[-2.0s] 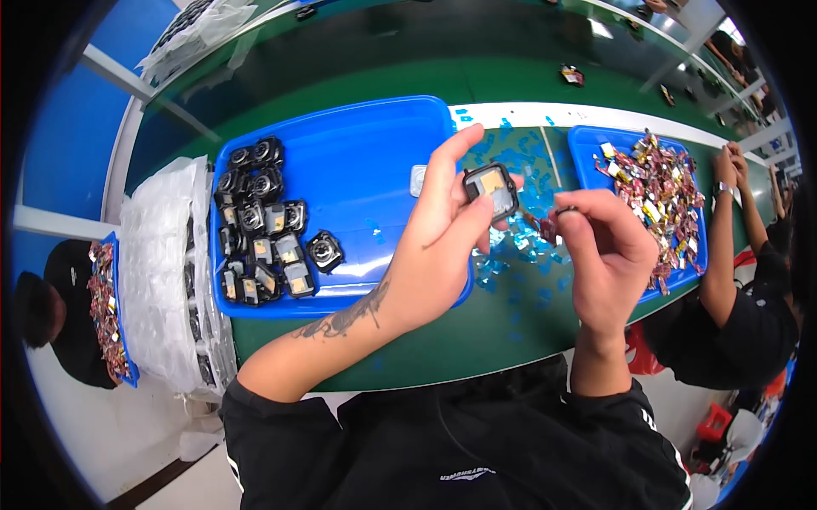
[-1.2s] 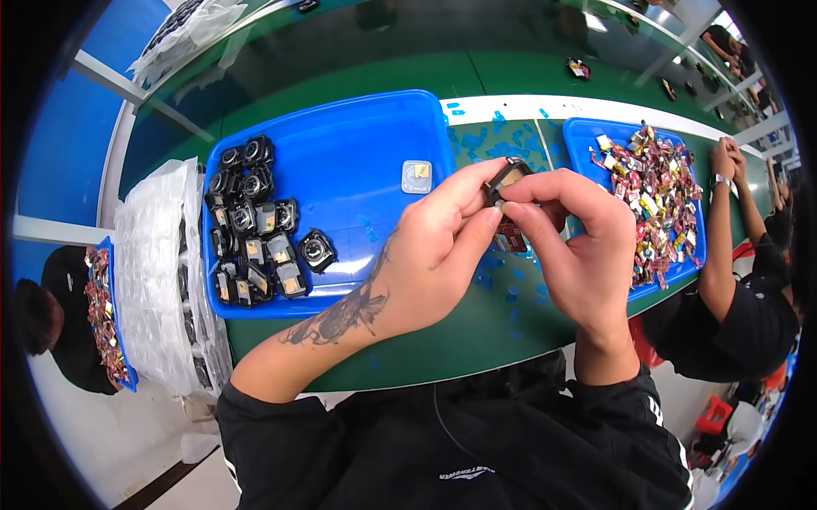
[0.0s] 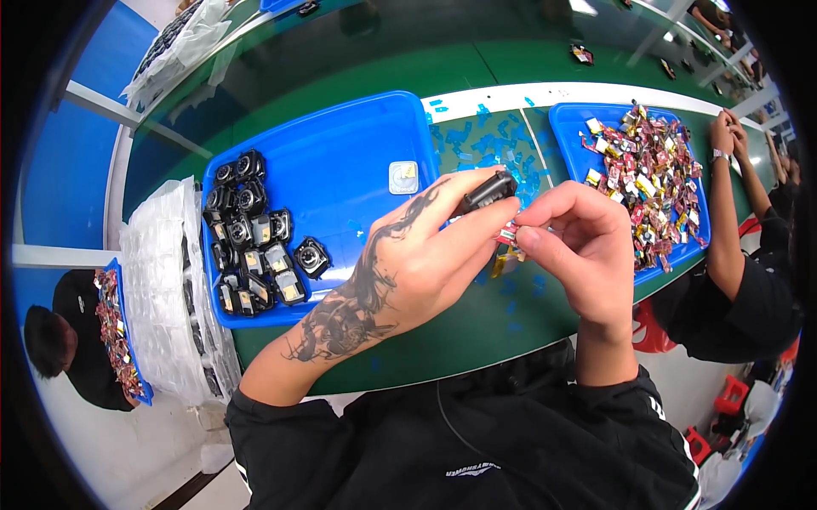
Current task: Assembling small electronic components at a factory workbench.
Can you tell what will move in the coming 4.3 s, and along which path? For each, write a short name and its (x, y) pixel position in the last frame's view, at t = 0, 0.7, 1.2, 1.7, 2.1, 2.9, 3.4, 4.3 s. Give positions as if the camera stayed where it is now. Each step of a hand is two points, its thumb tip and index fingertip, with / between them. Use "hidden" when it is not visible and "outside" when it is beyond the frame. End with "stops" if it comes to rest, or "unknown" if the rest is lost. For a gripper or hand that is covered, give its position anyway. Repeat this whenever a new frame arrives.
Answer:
black watch case: (488, 194) (495, 193) (492, 213) (425, 204) (474, 52) (512, 47) stops
red circuit board with battery: (507, 238) (519, 214) (511, 209) (452, 203) (472, 45) (511, 42) stops
black watch case: (311, 258) (311, 258) (311, 258) (311, 258) (320, 265) (423, 175) (470, 186) (463, 191)
red circuit board with battery: hidden hidden hidden hidden hidden hidden (674, 183) (674, 157)
left hand: (470, 229)/(511, 205) (488, 231)/(509, 199) (493, 233)/(512, 190) (477, 203)/(456, 157) (313, 279)/(327, 234) (439, 172)/(430, 155) (467, 194)/(485, 188) (487, 227)/(502, 213)
right hand: (524, 235)/(527, 223) (519, 225)/(542, 186) (513, 223)/(538, 186) (504, 195)/(499, 130) (473, 57)/(482, 36) (627, 203)/(632, 196) (656, 168)/(658, 168) (666, 158)/(665, 144)

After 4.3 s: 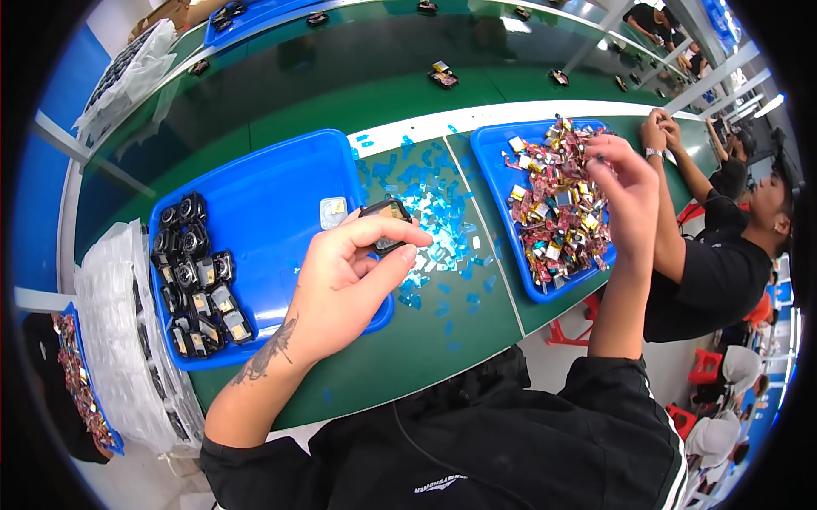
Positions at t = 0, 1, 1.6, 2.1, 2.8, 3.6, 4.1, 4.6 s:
black watch case: (386, 223) (391, 235) (385, 235) (388, 231) (392, 232) (394, 227) (411, 221) (417, 223)
red circuit board with battery: (596, 163) (450, 241) (439, 264) (443, 254) (450, 267) (443, 242) (431, 261) (433, 262)
left hand: (411, 254)/(425, 239) (426, 264)/(426, 233) (438, 275)/(435, 261) (432, 270)/(428, 255) (428, 272)/(422, 257) (407, 252)/(412, 187) (410, 254)/(413, 188) (414, 260)/(419, 195)
right hand: (587, 166)/(586, 152) (438, 247)/(443, 243) (454, 252)/(446, 242) (453, 239)/(450, 245) (451, 247)/(449, 258) (458, 228)/(452, 216) (428, 241)/(425, 226) (429, 240)/(427, 231)

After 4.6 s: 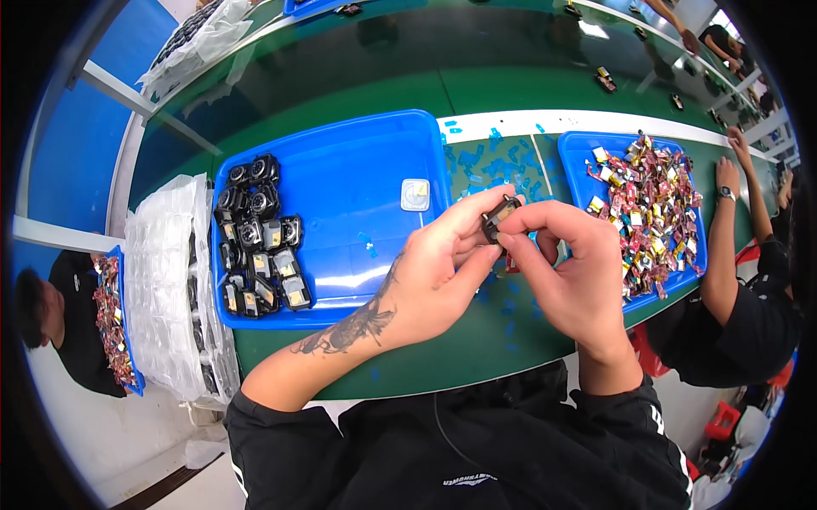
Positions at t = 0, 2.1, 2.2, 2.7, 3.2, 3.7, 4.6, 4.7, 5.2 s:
black watch case: (502, 218) (495, 257) (495, 257) (496, 259) (497, 250) (493, 251) (496, 95) (490, 68) (537, 74)
red circuit board with battery: (512, 260) (517, 280) (517, 280) (513, 269) (513, 259) (506, 270) (509, 108) (495, 75) (543, 77)
black watch case: (295, 292) (295, 292) (295, 292) (295, 292) (295, 292) (295, 292) (326, 267) (330, 264) (351, 248)
left hand: (493, 255)/(506, 191) (490, 285)/(499, 268) (491, 284)/(499, 268) (497, 281)/(509, 257) (498, 269)/(512, 238) (494, 268)/(486, 230) (393, 220)/(379, 177) (313, 256)/(299, 233) (346, 248)/(337, 241)
right hand: (511, 237)/(512, 228) (529, 264)/(527, 262) (528, 265)/(527, 263) (528, 267)/(533, 237) (529, 252)/(545, 219) (523, 256)/(536, 206) (516, 103)/(506, 71) (496, 74)/(494, 52) (552, 88)/(547, 74)

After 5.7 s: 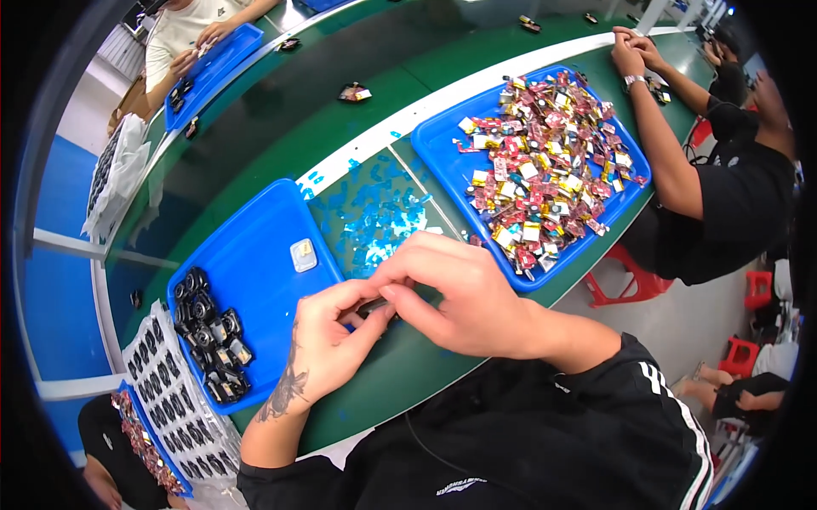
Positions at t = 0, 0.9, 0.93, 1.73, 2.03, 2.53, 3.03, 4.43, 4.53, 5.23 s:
black watch case: (373, 307) (336, 275) (336, 275) (355, 299) (356, 294) (378, 283) (369, 289) (352, 264) (351, 259) (322, 257)
red circuit board with battery: (475, 241) (475, 241) (475, 241) (465, 265) (455, 280) (413, 314) (398, 322) (394, 277) (377, 289) (376, 262)
left hand: (381, 310)/(381, 284) (342, 268)/(340, 241) (342, 268)/(342, 241) (375, 292)/(391, 279) (380, 290)/(396, 278) (415, 320)/(406, 293) (406, 328)/(404, 311) (363, 287)/(354, 228) (360, 284)/(344, 224) (326, 263)/(319, 225)
right hand: (400, 282)/(393, 276) (536, 267)/(535, 253) (536, 266)/(537, 253) (500, 276)/(506, 243) (483, 285)/(477, 257) (444, 297)/(435, 292) (411, 295)/(404, 284) (427, 275)/(417, 256) (411, 279)/(403, 262) (403, 253)/(394, 236)

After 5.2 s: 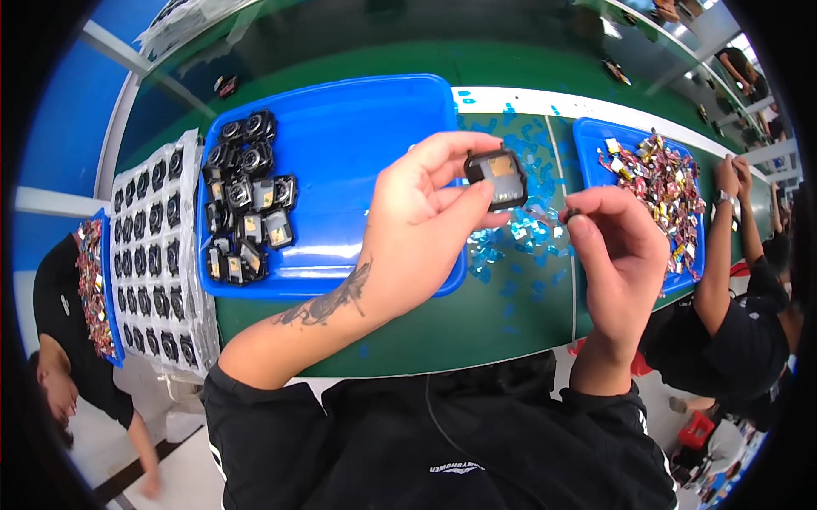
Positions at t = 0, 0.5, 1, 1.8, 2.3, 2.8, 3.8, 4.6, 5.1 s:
black watch case: (497, 178) (523, 192) (528, 192) (532, 192) (541, 208) (520, 182) (528, 230) (544, 212) (536, 200)
red circuit board with battery: (551, 217) (500, 254) (518, 236) (524, 238) (525, 246) (537, 229) (559, 248) (541, 225) (537, 218)
left hand: (494, 186)/(496, 144) (509, 210)/(523, 174) (509, 215)/(518, 176) (506, 221)/(515, 182) (506, 237)/(521, 190) (493, 203)/(493, 157) (513, 268)/(521, 249) (515, 244)/(536, 183) (514, 239)/(520, 169)
right hand: (570, 223)/(573, 204) (531, 213)/(539, 203) (537, 214)/(545, 206) (531, 220)/(536, 211) (542, 231)/(556, 237) (577, 235)/(594, 199) (560, 249)/(561, 243) (536, 239)/(572, 199) (534, 229)/(567, 183)

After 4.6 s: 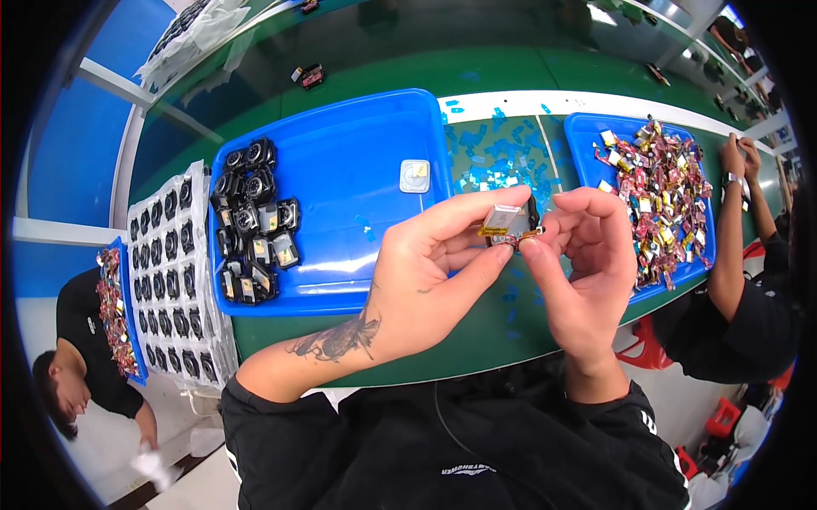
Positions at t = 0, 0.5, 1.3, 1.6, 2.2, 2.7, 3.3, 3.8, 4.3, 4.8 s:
black watch case: (516, 219) (502, 209) (498, 216) (494, 212) (389, 247) (506, 55) (553, 54) stops
red circuit board with battery: (511, 233) (502, 227) (497, 233) (497, 233) (381, 258) (497, 50) (549, 52) stops
black watch case: (260, 250) (260, 250) (260, 250) (260, 250) (260, 250) (259, 257) (326, 202) (484, 173) (438, 171) (446, 176)
red circuit board with battery: hidden hidden hidden hidden hidden hidden hidden hidden (633, 210) (666, 208)
left hand: (501, 250)/(517, 188) (500, 246)/(499, 176) (506, 248)/(500, 172) (505, 244)/(484, 163) (505, 224)/(482, 150) (271, 254)/(259, 226) (328, 201)/(321, 191) (492, 178)/(486, 154) (454, 156)/(450, 132) (437, 158)/(432, 155)
right hand: (524, 244)/(557, 199) (522, 233)/(551, 184) (525, 239)/(563, 184) (526, 234)/(566, 199) (525, 212)/(551, 143) (502, 66)/(517, 40) (625, 126)/(626, 123) (641, 215)/(645, 202) (640, 218)/(645, 203) (667, 215)/(673, 209)

